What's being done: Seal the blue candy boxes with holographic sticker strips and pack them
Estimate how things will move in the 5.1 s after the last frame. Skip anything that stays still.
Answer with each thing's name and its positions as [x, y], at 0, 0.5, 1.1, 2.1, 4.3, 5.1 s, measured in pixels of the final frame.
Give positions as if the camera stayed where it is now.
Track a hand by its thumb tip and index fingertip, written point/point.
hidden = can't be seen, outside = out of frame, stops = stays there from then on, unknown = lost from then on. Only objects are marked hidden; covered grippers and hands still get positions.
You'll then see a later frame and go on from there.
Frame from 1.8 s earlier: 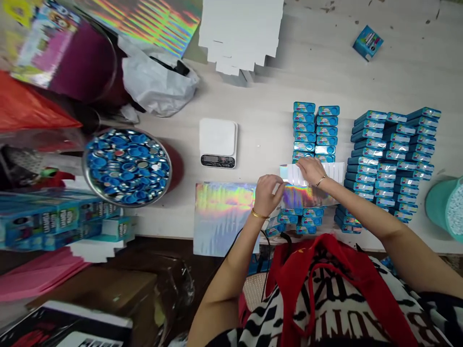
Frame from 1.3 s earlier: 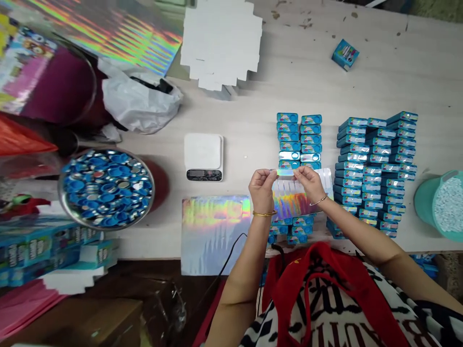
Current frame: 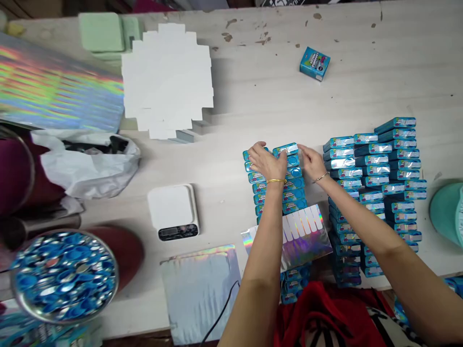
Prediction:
blue candy box: [315, 64] [315, 64] [315, 64] [315, 64] [342, 70] [351, 62]
holographic sticker strip: hidden hidden hidden [273, 215] [288, 162] [288, 162]
left hand: [284, 151]/[268, 145] [249, 210]/[245, 196] [243, 245]/[250, 240] [263, 217]/[254, 221] [283, 159]/[252, 145] [262, 240]/[251, 227]
right hand: [300, 151]/[295, 143] [288, 190]/[282, 182] [253, 236]/[256, 239] [285, 218]/[282, 214] [347, 32]/[344, 51] [276, 235]/[274, 224]

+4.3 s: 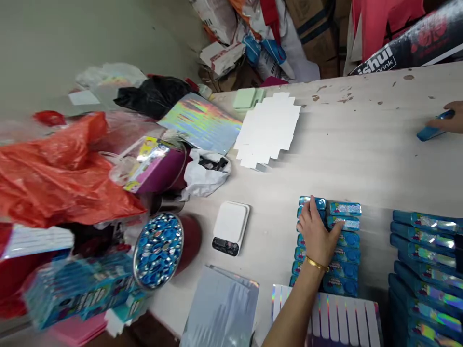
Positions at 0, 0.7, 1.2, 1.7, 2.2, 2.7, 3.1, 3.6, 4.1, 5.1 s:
holographic sticker sheet: [333, 320] [325, 312] [329, 311] [327, 343] outside hidden outside outside outside [318, 344]
blue candy box: [435, 126] [453, 120] stops
left hand: [342, 217]/[312, 193] [292, 310]/[285, 281] outside/[283, 333] outside unknown
right hand: outside/[446, 109] [315, 330]/[314, 302] outside/[379, 316] outside unknown

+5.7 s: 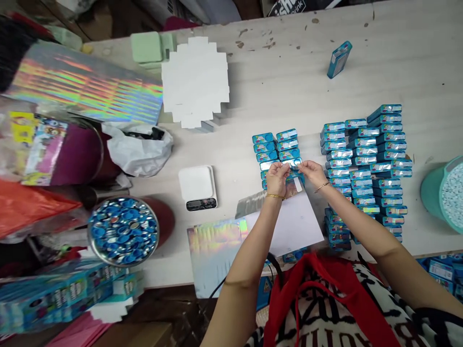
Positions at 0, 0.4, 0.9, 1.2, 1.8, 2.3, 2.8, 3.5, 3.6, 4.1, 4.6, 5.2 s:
holographic sticker sheet: [288, 220] [288, 220] [288, 220] [288, 220] [288, 220] [288, 220] [288, 220] [286, 224] [290, 220] [290, 213] [288, 209] [291, 219]
holographic sticker strip: [293, 165] [296, 158] [293, 154] [293, 152] [292, 153] [292, 152] [290, 151] stops
left hand: [289, 163]/[282, 167] [288, 156]/[282, 160] [285, 155]/[285, 158] [285, 153]/[285, 156] [286, 153]/[285, 155] [285, 152]/[284, 155] [286, 154]/[275, 150] [284, 191]/[280, 193] [280, 189]/[278, 194] [283, 186]/[287, 180] [277, 190]/[270, 173] [281, 197]/[279, 179]
right hand: [297, 162]/[299, 168] [304, 148]/[300, 161] [301, 149]/[304, 156] [301, 149]/[304, 155] [300, 148]/[303, 155] [300, 147]/[301, 154] [301, 151]/[297, 149] [294, 180]/[298, 167] [292, 186]/[291, 182] [290, 183]/[294, 190] [294, 180]/[296, 186] [292, 186]/[293, 191]

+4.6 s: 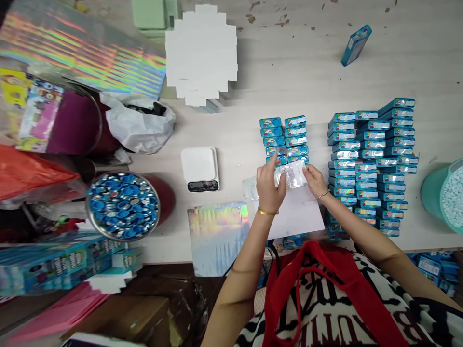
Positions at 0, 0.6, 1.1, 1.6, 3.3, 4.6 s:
holographic sticker sheet: [291, 198] [292, 207] [290, 211] stops
holographic sticker strip: hidden hidden [292, 161] [300, 150] stops
left hand: [285, 175]/[280, 157] [286, 183]/[287, 165] [284, 154]/[264, 140] [292, 152]/[270, 140] unknown
right hand: [302, 168]/[302, 174] [298, 173]/[298, 179] [304, 173]/[299, 165] [309, 148]/[311, 156] [312, 156]/[313, 164] [312, 170]/[307, 158]

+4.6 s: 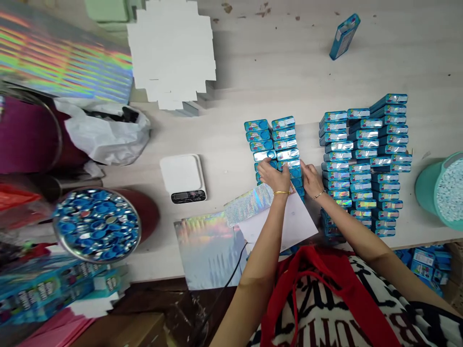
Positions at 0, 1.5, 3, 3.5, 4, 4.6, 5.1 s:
holographic sticker sheet: [286, 217] [266, 229] [257, 221] stops
holographic sticker strip: hidden hidden [264, 207] [294, 178] stops
left hand: [285, 164]/[271, 159] [249, 230]/[248, 223] [259, 203]/[229, 183] [285, 180]/[273, 160] [287, 176]/[272, 158] [286, 176]/[276, 167] [288, 185]/[288, 188]
right hand: [305, 173]/[299, 160] [267, 190]/[269, 194] [274, 215]/[274, 201] [302, 174]/[305, 180] [304, 170]/[302, 172] [308, 175]/[304, 165] [305, 181]/[307, 187]

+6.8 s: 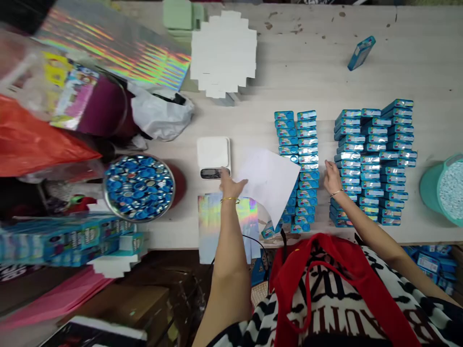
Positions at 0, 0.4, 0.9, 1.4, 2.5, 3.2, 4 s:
holographic sticker sheet: [266, 181] [261, 173] [204, 198] outside outside outside [420, 233]
left hand: [247, 179]/[227, 166] [241, 182]/[232, 178] [195, 227]/[204, 217] outside [333, 315]/[348, 298] [407, 259]/outside [389, 189]/[414, 175]
right hand: [325, 172]/[323, 160] [316, 169]/[318, 158] [223, 223]/[222, 167] outside/[222, 276] outside/[349, 308] [457, 290]/[419, 262] [410, 192]/[384, 184]

